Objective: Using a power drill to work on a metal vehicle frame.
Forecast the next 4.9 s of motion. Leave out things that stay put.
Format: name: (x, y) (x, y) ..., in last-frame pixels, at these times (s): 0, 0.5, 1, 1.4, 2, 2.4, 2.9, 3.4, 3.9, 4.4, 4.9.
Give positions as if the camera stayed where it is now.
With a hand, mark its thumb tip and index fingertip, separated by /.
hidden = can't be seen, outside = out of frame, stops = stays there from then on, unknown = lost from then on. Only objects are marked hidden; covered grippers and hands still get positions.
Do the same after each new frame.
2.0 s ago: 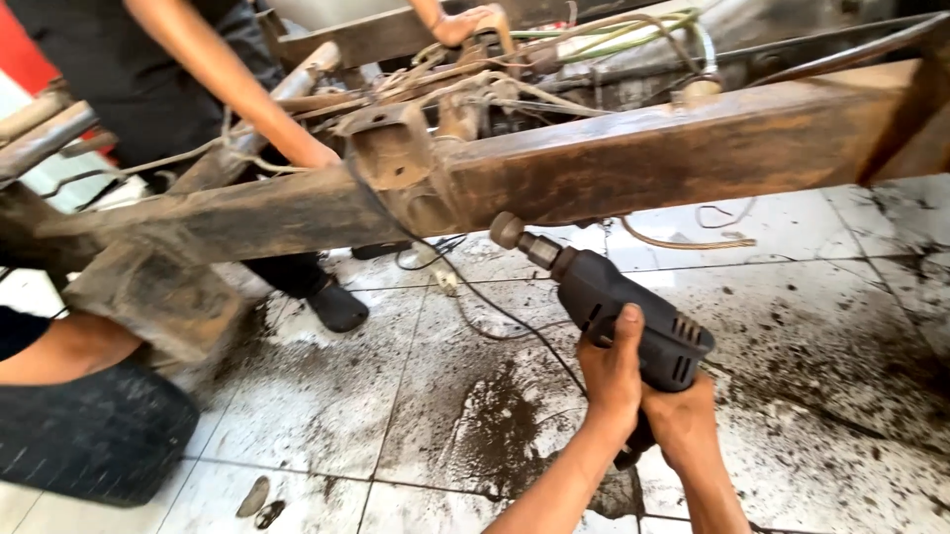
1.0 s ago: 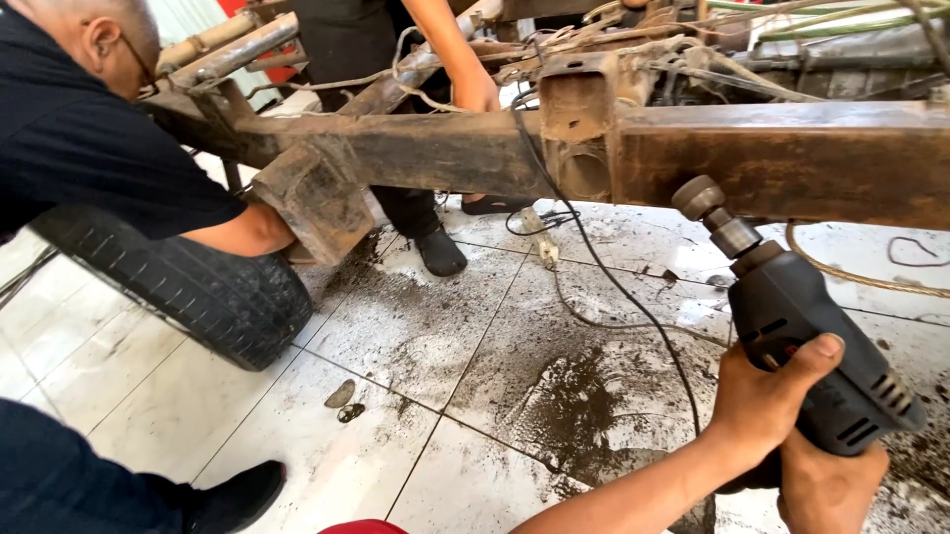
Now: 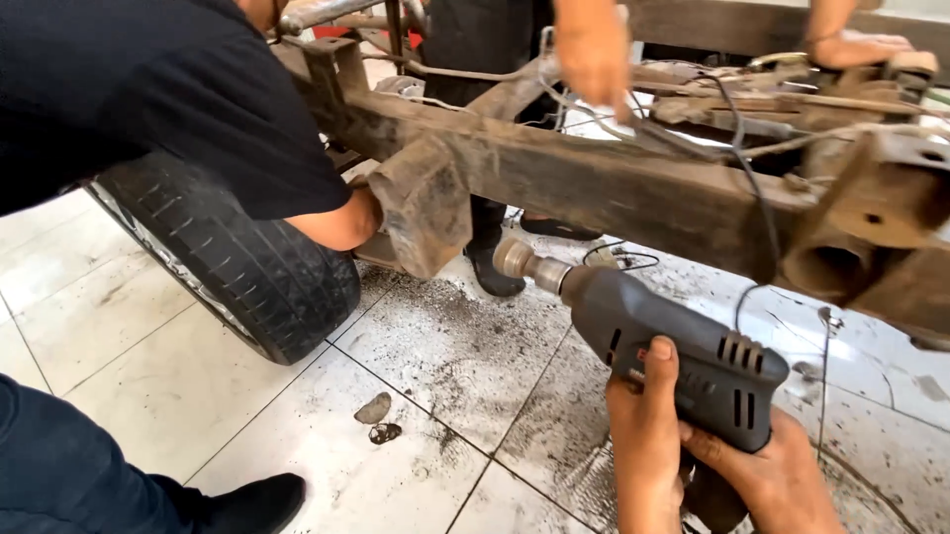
black corded power drill with wire brush: (653, 338) (596, 280) (565, 256) (561, 252) (565, 256) (575, 255) (585, 260) (585, 262) (604, 277) (616, 277) (609, 281)
left hand: (662, 344)/(677, 344) (586, 273)/(608, 292) (547, 242)/(566, 265) (540, 242)/(564, 260) (540, 238)/(563, 256) (568, 239)/(573, 260) (607, 252)/(591, 254) (608, 255)/(587, 253) (643, 278)/(591, 270) (654, 272)/(595, 266) (643, 271)/(584, 265)
right hand: (686, 430)/(696, 413) (614, 353)/(614, 339) (572, 307)/(572, 299) (572, 303)/(575, 295) (572, 304)/(578, 298) (585, 308)/(586, 302) (587, 316)/(590, 300) (588, 318)/(591, 301) (601, 325)/(584, 309) (624, 365)/(607, 346) (619, 355)/(602, 339)

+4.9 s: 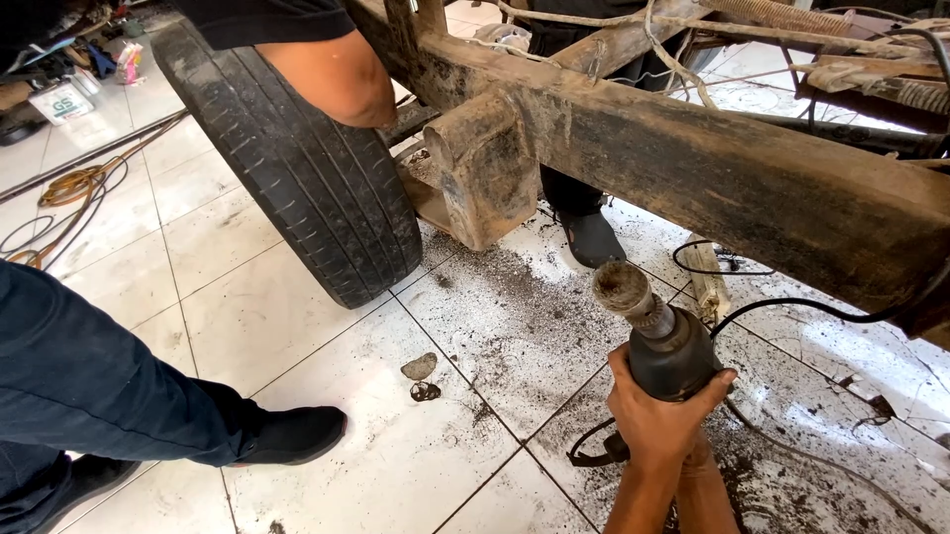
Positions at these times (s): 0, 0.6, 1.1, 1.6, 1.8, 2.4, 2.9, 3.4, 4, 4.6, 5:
black corded power drill with wire brush: (671, 353) (662, 332) (623, 326) (586, 318) (580, 317) (578, 319) (580, 324) (581, 320) (581, 311) stops
left hand: (725, 370)/(642, 336) (709, 357)/(652, 328) (611, 316)/(622, 326) (555, 310)/(592, 316) (546, 308)/(579, 311) (551, 310)/(585, 316) (545, 317)/(591, 328) (573, 327)/(590, 336) (582, 323)/(597, 328) (579, 321)/(594, 326) (580, 317)/(592, 317)
right hand: (668, 441)/(648, 411) (664, 385)/(646, 357) (624, 397)/(643, 377) (588, 381)/(616, 356) (576, 377)/(603, 355) (577, 375)/(604, 357) (580, 379)/(605, 361) (586, 373)/(605, 362) (588, 368)/(604, 359) (586, 369)/(601, 357) (587, 364)/(603, 351)

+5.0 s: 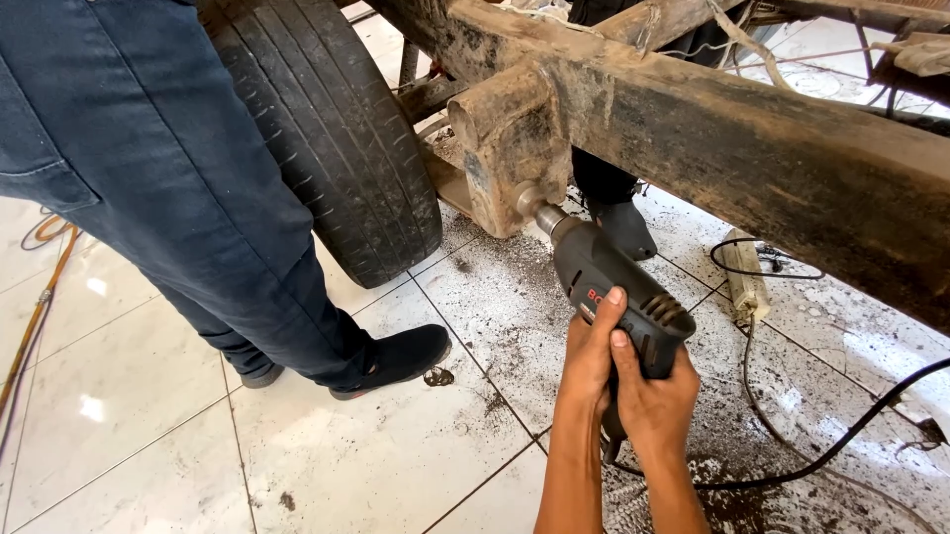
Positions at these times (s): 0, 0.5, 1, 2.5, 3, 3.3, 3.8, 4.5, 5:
left hand: (614, 292)/(624, 293) (612, 297)/(624, 298) (627, 300)/(639, 309) (630, 298)/(638, 303) (624, 297)/(633, 305) (625, 298)/(632, 306) (623, 296)/(632, 300) (621, 295)/(627, 297) (616, 301)/(624, 306)
right hand: (617, 340)/(633, 329) (616, 343)/(634, 336) (630, 345)/(639, 351) (629, 344)/(641, 340) (623, 344)/(630, 345) (625, 343)/(633, 342) (625, 340)/(636, 337) (621, 339)/(634, 329) (618, 346)/(631, 339)

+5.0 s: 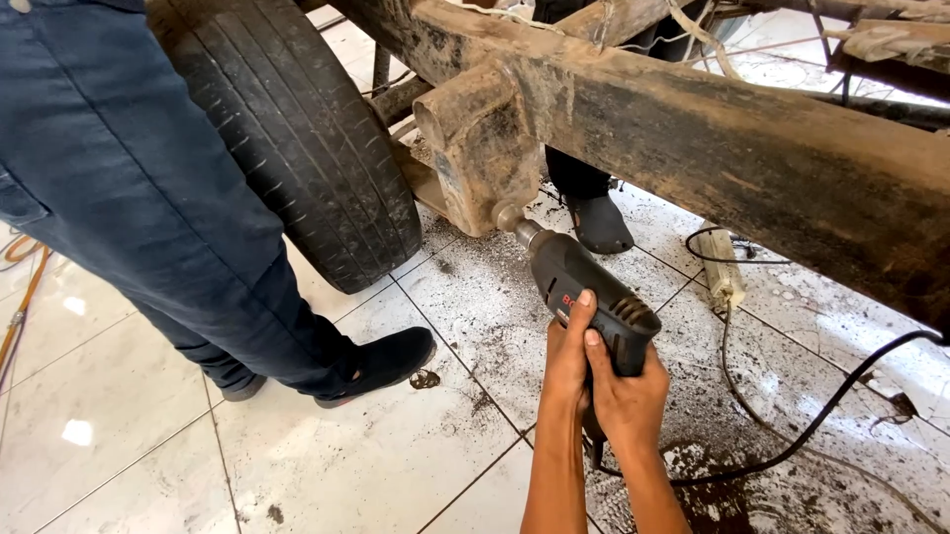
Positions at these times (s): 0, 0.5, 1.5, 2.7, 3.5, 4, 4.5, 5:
black corded power drill with wire brush: (586, 288) (593, 285) (597, 277) (580, 270) (597, 271) (601, 267) (577, 253) (592, 220)
left hand: (586, 295)/(597, 299) (593, 296)/(602, 302) (599, 285)/(606, 291) (580, 282)/(593, 283) (598, 282)/(604, 287) (605, 276)/(610, 277) (579, 266)/(588, 263) (593, 231)/(601, 232)
right hand: (589, 340)/(604, 332) (596, 338)/(609, 336) (601, 330)/(617, 323) (586, 328)/(601, 319) (601, 323)/(612, 320) (606, 321)/(619, 315) (583, 311)/(598, 299) (593, 281)/(609, 271)

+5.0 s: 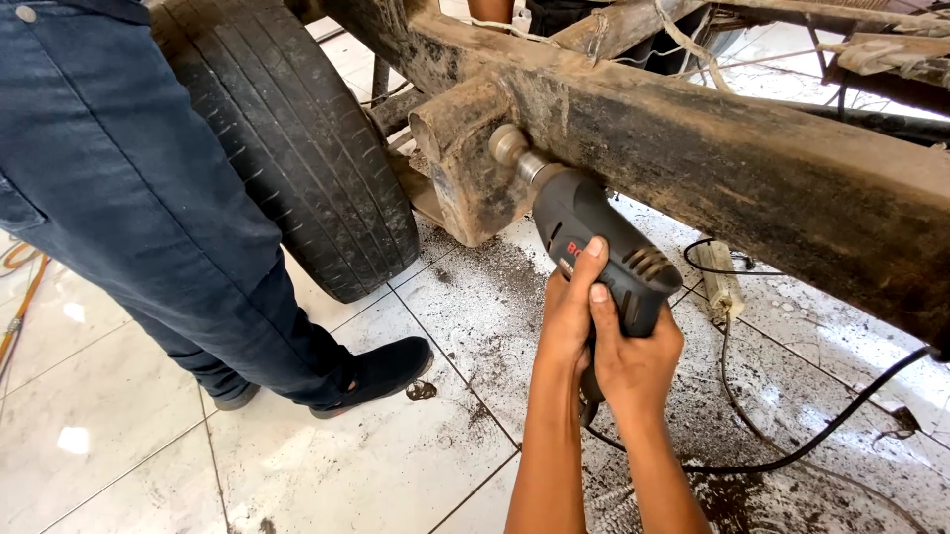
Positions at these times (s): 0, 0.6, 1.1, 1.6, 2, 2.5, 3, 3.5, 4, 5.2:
black corded power drill with wire brush: (595, 234) (594, 220) (605, 223) (604, 219) (603, 214) (615, 259) (602, 291) (602, 294) (591, 274) (537, 320)
left hand: (596, 245)/(606, 246) (593, 228)/(607, 237) (607, 230)/(617, 242) (608, 222)/(622, 236) (606, 215)/(618, 229) (613, 261)/(624, 275) (603, 286)/(610, 290) (593, 292)/(609, 296) (587, 278)/(603, 280) (525, 317)/(556, 320)
right hand: (597, 295)/(614, 285) (595, 278)/(607, 273) (604, 280)/(610, 277) (605, 272)/(612, 271) (604, 266)/(607, 269) (611, 305)/(617, 314) (606, 335)/(610, 342) (597, 338)/(610, 334) (594, 326)/(603, 326) (536, 356)/(550, 359)

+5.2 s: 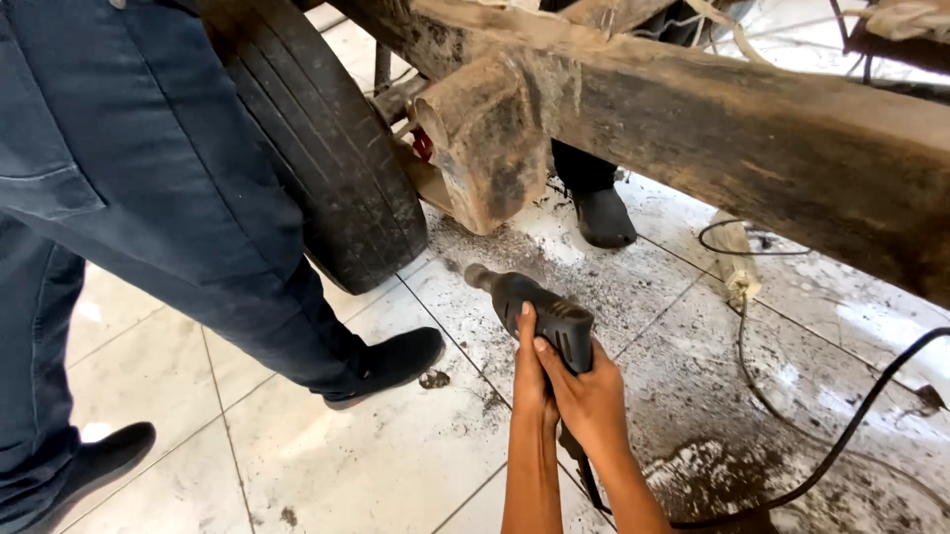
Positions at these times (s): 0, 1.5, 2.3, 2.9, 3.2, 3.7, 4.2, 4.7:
black corded power drill with wire brush: (539, 313) (752, 276) (917, 353) (895, 351) (849, 314) (740, 231) (690, 211) (676, 203)
left hand: (527, 310)/(558, 313) (772, 268)/(768, 271) outside/(939, 357) (923, 345)/(918, 340) (862, 302)/(874, 309) (736, 210)/(751, 223) (682, 182)/(695, 206) (664, 170)/(680, 200)
right hand: (540, 350)/(553, 354) (745, 384)/(739, 358) (853, 475)/(853, 443) (837, 467)/(842, 442) (810, 426)/(813, 409) (718, 336)/(713, 329) (673, 301)/(669, 300) (655, 291)/(652, 290)

